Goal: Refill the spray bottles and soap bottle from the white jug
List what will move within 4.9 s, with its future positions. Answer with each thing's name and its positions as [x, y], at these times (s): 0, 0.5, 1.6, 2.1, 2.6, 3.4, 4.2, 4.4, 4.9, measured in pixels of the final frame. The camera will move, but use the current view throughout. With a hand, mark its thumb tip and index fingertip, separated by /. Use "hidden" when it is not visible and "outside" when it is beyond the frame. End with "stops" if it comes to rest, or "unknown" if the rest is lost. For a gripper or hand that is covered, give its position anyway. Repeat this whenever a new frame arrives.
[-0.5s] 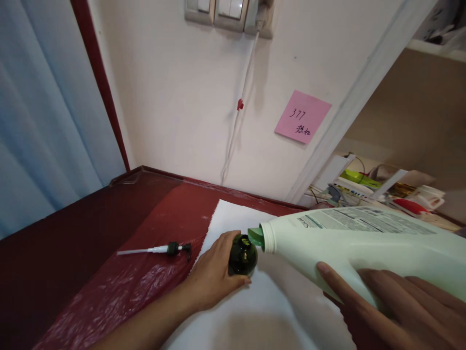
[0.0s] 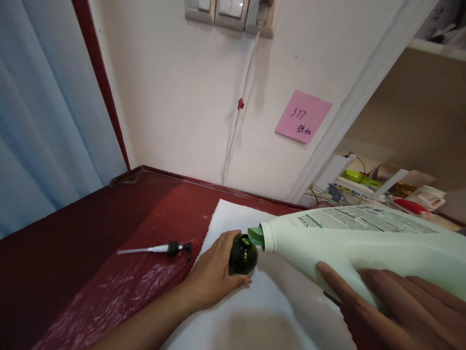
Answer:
white jug with green spout: hidden hidden [286, 213] [309, 215] stops
dark green soap bottle: [242, 256] [243, 255] [242, 251] [250, 246] [251, 254] [249, 260] stops
black soap pump with tube: [171, 249] [171, 249] [171, 249] [171, 249] [171, 249] [171, 249] [209, 193] [257, 186] [251, 223]
left hand: [246, 279]/[242, 232] [246, 278]/[241, 233] [242, 265]/[234, 227] [255, 247]/[237, 221] [255, 265]/[237, 222] [226, 243]/[218, 214] [207, 191]/[197, 179] [256, 183]/[236, 170] [250, 225]/[243, 213]

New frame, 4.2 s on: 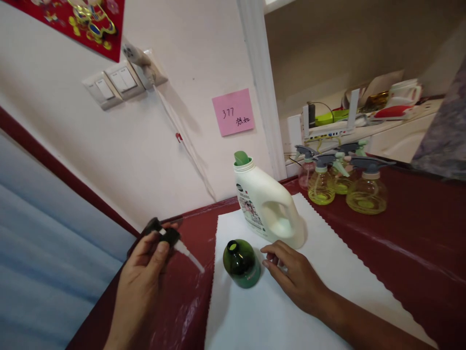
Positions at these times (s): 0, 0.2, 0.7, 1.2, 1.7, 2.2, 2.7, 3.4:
black soap pump with tube: [170, 237] [184, 218] [225, 236] [230, 244] [227, 242] [225, 246] [223, 249] hidden
left hand: [166, 237]/[162, 228] [182, 217]/[175, 211] [225, 238]/[221, 229] [231, 247]/[225, 239] [231, 248]/[228, 237] [236, 244]/[225, 236] [233, 247]/[231, 237] [236, 247]/[233, 238]
right hand: [268, 260]/[260, 254] [268, 261]/[261, 255] [268, 261]/[260, 256] [265, 261]/[257, 255] [234, 244]/[215, 230] [225, 245]/[211, 245] [229, 247]/[213, 244] [228, 249]/[219, 245]

